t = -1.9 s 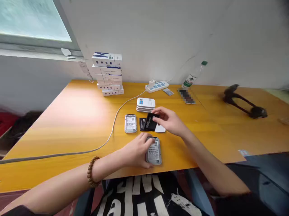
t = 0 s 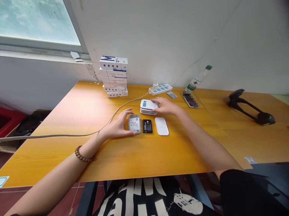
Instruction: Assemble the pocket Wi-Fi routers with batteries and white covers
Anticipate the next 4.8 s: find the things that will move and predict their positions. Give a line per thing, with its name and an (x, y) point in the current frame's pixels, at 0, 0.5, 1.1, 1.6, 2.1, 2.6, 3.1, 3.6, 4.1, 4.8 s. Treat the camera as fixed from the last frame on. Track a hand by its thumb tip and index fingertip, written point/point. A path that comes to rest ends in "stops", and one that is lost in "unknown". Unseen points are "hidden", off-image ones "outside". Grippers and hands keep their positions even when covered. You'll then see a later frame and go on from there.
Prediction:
pocket Wi-Fi router body: (149, 105) (147, 127) (147, 133) (150, 141) (151, 149) (155, 153) (156, 155) (157, 157) (156, 154) (135, 123)
white router cover: hidden (151, 129) (152, 135) (154, 143) (173, 138) (163, 125) (166, 128) stops
black battery: hidden hidden hidden hidden (152, 147) (155, 152) (156, 154) (157, 155) (163, 156) (147, 123)
left hand: (135, 134)/(134, 114) (151, 139)/(148, 119) (148, 146)/(150, 129) (149, 156)/(153, 131) (148, 164)/(154, 136) (147, 169)/(156, 151) (152, 173)/(158, 143) (154, 173)/(157, 144) (153, 171)/(158, 148) (133, 133)/(132, 118)
right hand: (153, 110)/(149, 101) (151, 134)/(146, 128) (151, 146)/(145, 130) (148, 159)/(151, 126) (167, 151)/(170, 128) (165, 129)/(165, 123) (162, 138)/(161, 138) (154, 143)/(157, 146) (165, 157)/(163, 156) (146, 119)/(142, 117)

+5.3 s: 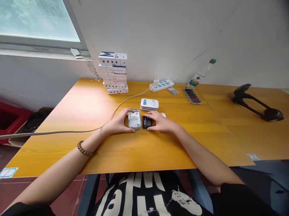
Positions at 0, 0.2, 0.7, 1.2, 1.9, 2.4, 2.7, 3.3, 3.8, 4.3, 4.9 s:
pocket Wi-Fi router body: (149, 103) (149, 103) (149, 104) (147, 105) (147, 143) (151, 151) (150, 152) (141, 151) (146, 150) stops
white router cover: hidden hidden hidden (151, 103) (158, 142) (163, 154) (163, 153) (165, 153) (164, 121) (165, 121) (166, 126)
black battery: hidden hidden hidden hidden hidden hidden hidden (140, 150) (145, 149) stops
left hand: (135, 131)/(135, 113) (134, 131)/(135, 113) (134, 131)/(135, 114) (142, 131)/(138, 109) (146, 157)/(150, 137) (151, 165)/(152, 144) (150, 168)/(151, 144) (134, 163)/(143, 141) (144, 166)/(147, 138) (144, 162)/(145, 135) (145, 164)/(145, 137)
right hand: (147, 130)/(141, 116) (148, 129)/(141, 116) (150, 111)/(147, 101) (148, 114)/(149, 108) (152, 161)/(142, 138) (156, 166)/(149, 139) (164, 156)/(154, 141) (165, 166)/(155, 148) (163, 130)/(158, 114) (158, 132)/(155, 121) (144, 142)/(144, 140)

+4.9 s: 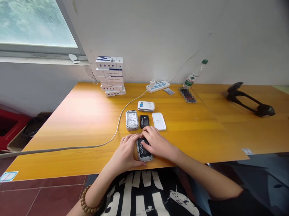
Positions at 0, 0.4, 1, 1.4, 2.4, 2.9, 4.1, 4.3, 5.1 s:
pocket Wi-Fi router body: (144, 149) (145, 150) (145, 149) (146, 150) (142, 148) (131, 117) stops
black battery: (144, 148) (145, 149) (145, 148) (145, 148) (145, 119) stops
pocket Wi-Fi router body: (146, 105) (146, 105) (146, 105) (146, 105) (146, 105) (146, 105) (147, 129) (146, 140) (145, 144)
white router cover: hidden hidden hidden hidden hidden hidden (149, 129) (148, 139) (147, 143)
left hand: (143, 163)/(142, 136) (143, 164)/(143, 137) (143, 164)/(142, 136) (144, 165)/(143, 136) (139, 161)/(137, 134) (131, 126)/(129, 107) (151, 147)/(150, 125) (151, 153)/(148, 136) (150, 156)/(147, 139)
right hand: (142, 141)/(141, 139) (141, 145)/(143, 141) (146, 139)/(143, 140) (146, 142)/(145, 140) (145, 117)/(141, 112) (145, 129)/(140, 117) (148, 135)/(150, 133) (148, 144)/(149, 142) (152, 156)/(141, 137)

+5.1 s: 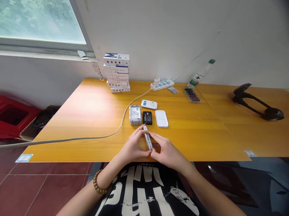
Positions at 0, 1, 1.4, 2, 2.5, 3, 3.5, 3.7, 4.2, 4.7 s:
pocket Wi-Fi router body: (148, 138) (148, 142) (150, 147) (149, 147) (147, 145) (140, 146) (141, 146) (142, 145) (143, 144) (145, 145)
white router cover: (149, 137) (146, 150) (145, 156) (141, 156) (152, 156) (158, 147) (168, 132) (166, 119) (165, 122) (165, 122)
black battery: hidden hidden hidden hidden (149, 145) (140, 145) (141, 145) (142, 143) (142, 142) (145, 144)
left hand: (151, 150)/(150, 134) (152, 155)/(150, 133) (153, 161)/(151, 136) (154, 164)/(152, 136) (151, 160)/(148, 135) (137, 160)/(141, 137) (141, 161)/(143, 136) (142, 158)/(144, 134) (142, 158)/(141, 130) (145, 157)/(144, 132)
right hand: (154, 150)/(144, 131) (153, 151)/(147, 131) (150, 159)/(147, 134) (150, 160)/(148, 136) (153, 159)/(152, 135) (159, 157)/(158, 140) (162, 140)/(157, 124) (163, 127)/(159, 114) (154, 129)/(152, 124) (142, 138)/(145, 137)

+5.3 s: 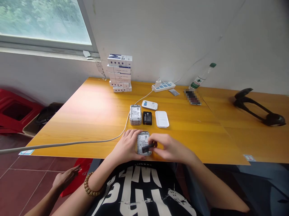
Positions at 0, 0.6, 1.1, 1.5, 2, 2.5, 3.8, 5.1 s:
pocket Wi-Fi router body: (144, 144) (144, 145) (138, 122) (136, 111) stops
black battery: (149, 147) (149, 116) stops
pocket Wi-Fi router body: (150, 105) (150, 105) (150, 105) (150, 105) (150, 105) (150, 105) (151, 104) (146, 143)
left hand: (144, 157)/(144, 132) (143, 158)/(144, 133) (138, 135)/(132, 108) (136, 121)/(134, 102) (137, 122)/(134, 103) (136, 122)/(134, 103) (137, 124)/(134, 104) (149, 157)/(147, 136)
right hand: (152, 149)/(151, 148) (150, 113)/(147, 110) (148, 125)/(144, 111) (147, 124)/(143, 111) (146, 125)/(142, 110) (146, 125)/(142, 108) (153, 109)/(151, 101) (149, 158)/(143, 132)

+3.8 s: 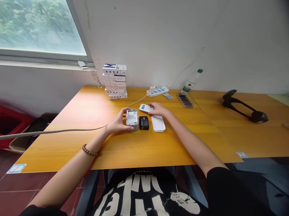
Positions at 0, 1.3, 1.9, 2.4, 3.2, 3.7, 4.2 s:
pocket Wi-Fi router body: (147, 109) (145, 149) (143, 149) (139, 150) (141, 151) (142, 151) (143, 149)
white router cover: hidden (148, 148) (150, 147) (153, 149) (159, 124) (158, 123) (159, 126)
left hand: (134, 129)/(131, 110) (148, 163)/(144, 141) (148, 163)/(146, 143) (137, 165)/(139, 144) (139, 168)/(142, 141) (141, 166)/(142, 140) (143, 165)/(143, 137)
right hand: (149, 114)/(147, 106) (148, 164)/(140, 138) (153, 157)/(144, 135) (155, 155)/(153, 143) (159, 131)/(154, 115) (157, 129)/(156, 112) (158, 126)/(157, 115)

